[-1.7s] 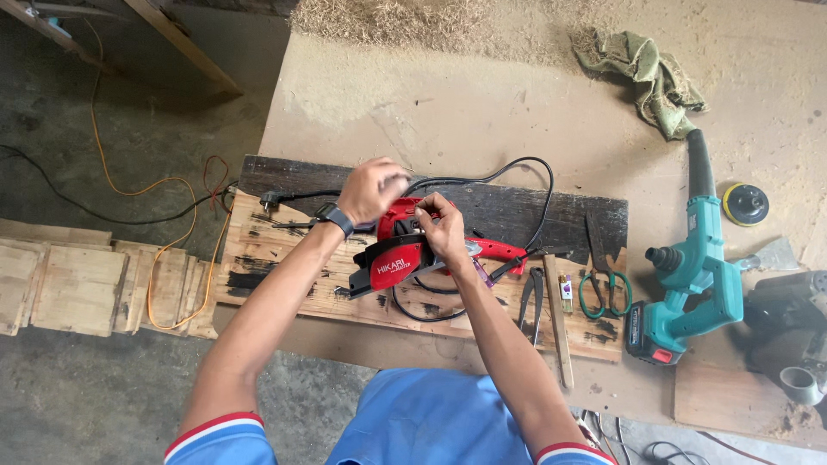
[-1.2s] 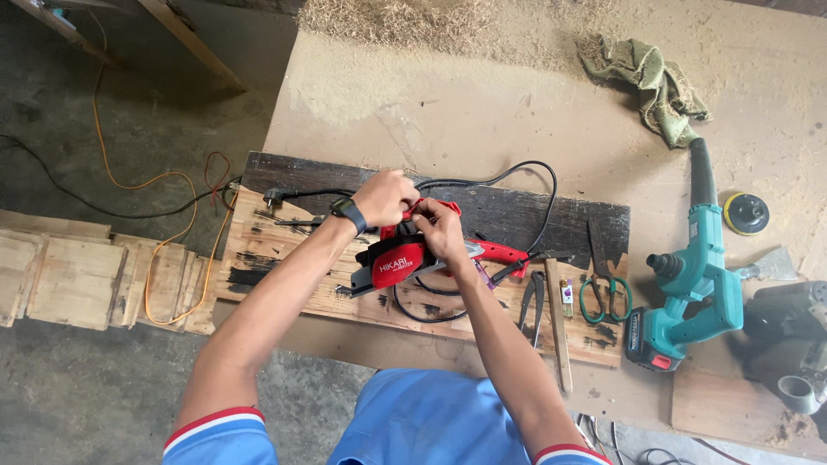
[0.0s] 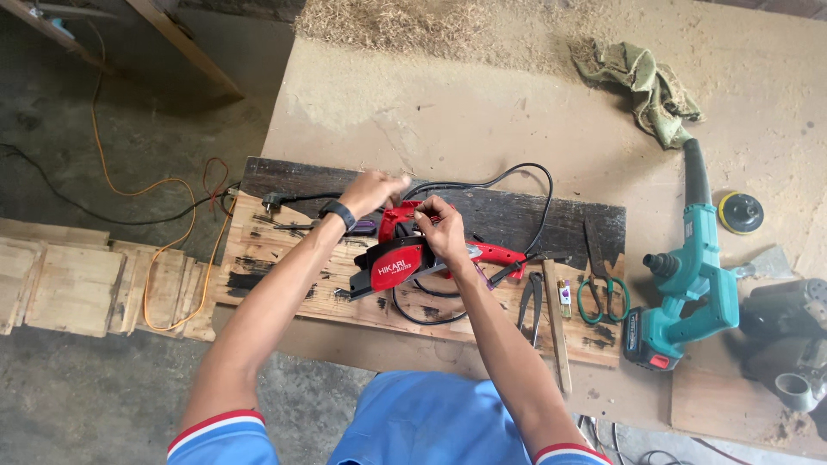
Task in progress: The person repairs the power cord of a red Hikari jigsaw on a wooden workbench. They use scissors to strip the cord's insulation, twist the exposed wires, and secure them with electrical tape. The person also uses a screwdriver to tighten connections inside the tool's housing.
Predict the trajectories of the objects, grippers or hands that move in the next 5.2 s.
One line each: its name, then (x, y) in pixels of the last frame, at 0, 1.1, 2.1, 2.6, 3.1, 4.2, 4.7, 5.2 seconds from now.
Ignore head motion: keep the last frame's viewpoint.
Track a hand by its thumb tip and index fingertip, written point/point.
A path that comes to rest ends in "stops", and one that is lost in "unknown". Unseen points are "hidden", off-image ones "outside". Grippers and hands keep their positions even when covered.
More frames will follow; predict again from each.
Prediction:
red Hikari power tool: (412, 253) (408, 253) (421, 256) (425, 257) stops
left hand: (411, 180)/(400, 201) (399, 212)/(402, 213) (419, 191)/(415, 196) (423, 192)/(423, 197) (431, 194)/(435, 197) (448, 203)/(448, 205) stops
right hand: (416, 214)/(415, 212) (409, 218)/(407, 215) (425, 202)/(426, 197) (428, 199)/(432, 196) (433, 197)/(441, 192) (458, 205)/(468, 205) (457, 211)/(458, 202) (465, 200)/(461, 183)

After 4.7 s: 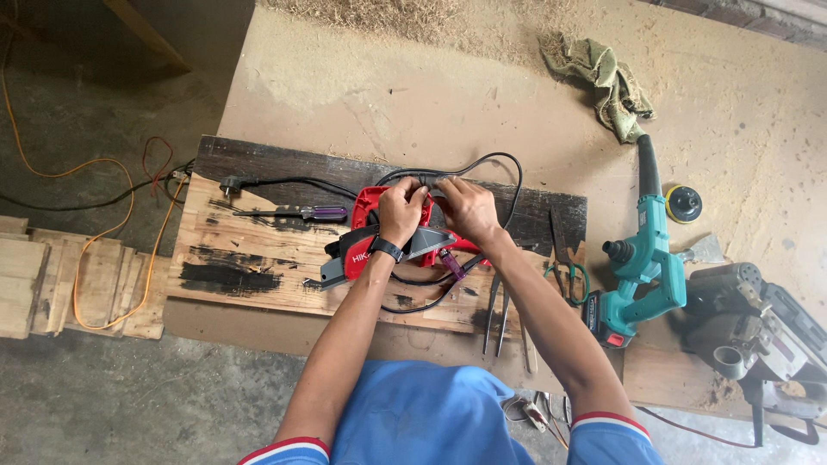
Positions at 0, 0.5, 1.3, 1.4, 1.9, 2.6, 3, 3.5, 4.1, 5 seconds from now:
short purple screwdriver: (451, 264) (451, 264) (451, 264) (450, 262) (479, 230) (442, 196) (440, 194) (437, 196) (439, 192) (455, 186)
right hand: (434, 198)/(435, 188) (443, 187)/(440, 169) (452, 256)/(463, 256) (441, 275)/(460, 265) (476, 234)/(484, 223) (439, 173)/(438, 198) (438, 178)/(432, 197) (439, 175)/(435, 197) (429, 172)/(434, 201) (448, 164)/(449, 192)

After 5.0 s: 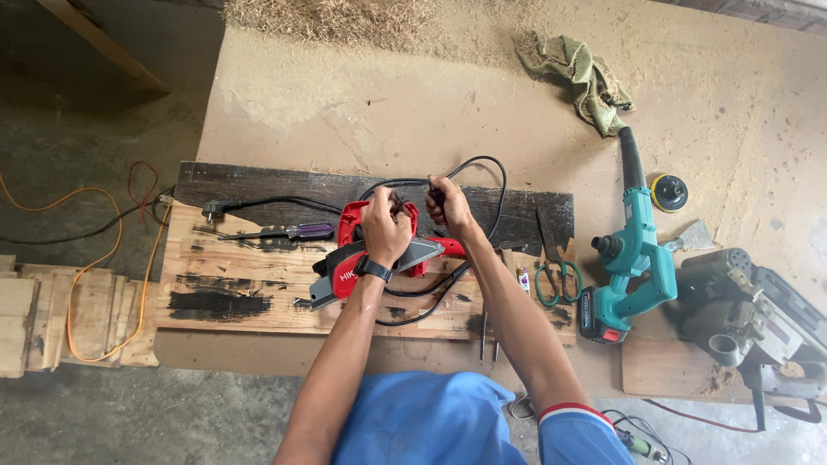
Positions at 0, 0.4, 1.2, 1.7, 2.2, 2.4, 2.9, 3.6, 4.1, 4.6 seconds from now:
red Hikari power tool: (393, 251) (392, 250) (377, 254) (377, 257) (390, 250) stops
short purple screwdriver: (435, 199) (437, 196) (431, 216) (426, 223) (455, 255) (468, 294) (442, 301) (457, 296) stops
green-handled scissors: (552, 261) (552, 261) (552, 261) (552, 261) (552, 261) (552, 261) (552, 261) (551, 262) (563, 265) (469, 264)
left hand: (401, 215)/(396, 197) (397, 205)/(388, 194) (425, 219)/(418, 218) (415, 221)/(413, 229) (367, 229)/(361, 222) (375, 207)/(367, 200) (386, 203)/(381, 196) (403, 201)/(399, 194) stops
right hand: (429, 175)/(432, 203) (439, 176)/(434, 202) (450, 189)/(414, 202) (438, 206)/(408, 227) (462, 230)/(441, 253) (472, 274)/(456, 285) (438, 306)/(440, 300) (547, 287)/(577, 273) (560, 280)/(564, 274) (459, 278)/(462, 261)

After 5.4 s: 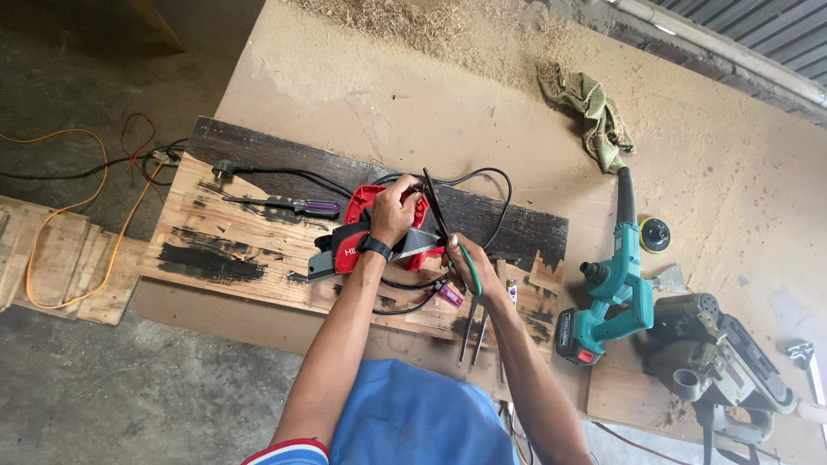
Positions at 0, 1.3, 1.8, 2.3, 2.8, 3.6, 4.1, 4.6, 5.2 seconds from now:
green-handled scissors: (450, 242) (442, 237) (434, 237) (437, 240) (444, 238) (454, 232) (455, 241) (474, 235) (507, 249)
left hand: (419, 193)/(421, 186) (418, 196)/(418, 188) (414, 196)/(413, 192) (415, 202)/(414, 197) (419, 205)/(418, 200) (445, 230)/(422, 209) (445, 235)/(415, 218) (430, 215)/(409, 226) (414, 198)/(421, 196)
right hand: (450, 236)/(442, 256) (437, 232)/(434, 244) (426, 236)/(429, 247) (429, 234)/(431, 248) (435, 231)/(439, 253) (436, 232)/(446, 247) (442, 235)/(445, 254) (460, 225)/(451, 242) (487, 246)/(503, 256)

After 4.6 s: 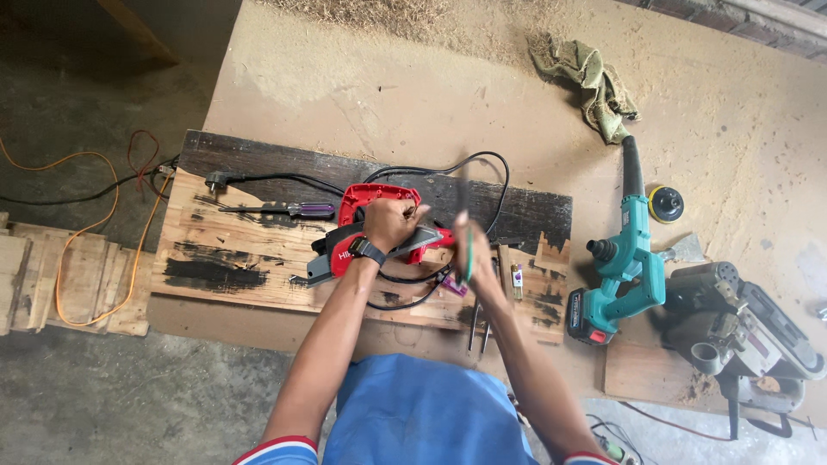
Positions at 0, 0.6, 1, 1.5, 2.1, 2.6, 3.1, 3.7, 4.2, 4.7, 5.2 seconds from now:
green-handled scissors: (465, 230) (503, 241) (534, 263) (525, 264) stops
left hand: (426, 210)/(406, 222) (408, 195)/(414, 192) (405, 194)/(412, 194) (418, 200)/(421, 197) (413, 199)/(417, 201) (403, 206)/(404, 215) (401, 204)/(402, 212) (394, 189)/(396, 194) (410, 191)/(412, 196) (411, 188)/(416, 197) (412, 190)/(415, 191)
right hand: (456, 218)/(450, 235) (487, 236)/(506, 245) (520, 265)/(539, 269) (509, 234)/(518, 213) (426, 200)/(431, 205) (415, 212)/(416, 213) (417, 208)/(418, 210) (442, 188)/(444, 195) (432, 184)/(429, 171) (420, 190)/(420, 191) (420, 189)/(419, 188)

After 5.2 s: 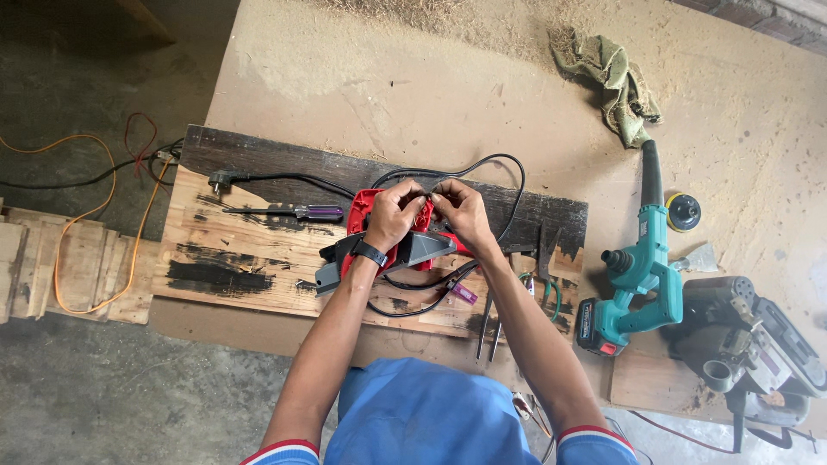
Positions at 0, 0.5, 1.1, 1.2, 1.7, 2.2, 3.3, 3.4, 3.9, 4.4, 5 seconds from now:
red Hikari power tool: (402, 245) (402, 245) (403, 249) (403, 249) (404, 248) (402, 249) (382, 250) (383, 249) (382, 249) (387, 254) (409, 247)
left hand: (424, 198)/(427, 199) (424, 200)/(427, 200) (426, 204)/(426, 202) (426, 204)/(426, 202) (424, 206)/(425, 205) (414, 199)/(416, 198) (394, 202)/(395, 198) (394, 199)/(396, 196) (395, 198)/(396, 194) (406, 202)/(405, 182) (412, 192)/(413, 199)
right hand: (432, 196)/(431, 194) (434, 196)/(432, 192) (436, 201)/(434, 196) (435, 203)/(434, 194) (441, 206)/(437, 206) (424, 203)/(426, 186) (403, 205)/(399, 206) (402, 204)/(399, 202) (404, 202)/(400, 203) (410, 198)/(407, 196) (460, 212)/(475, 187)

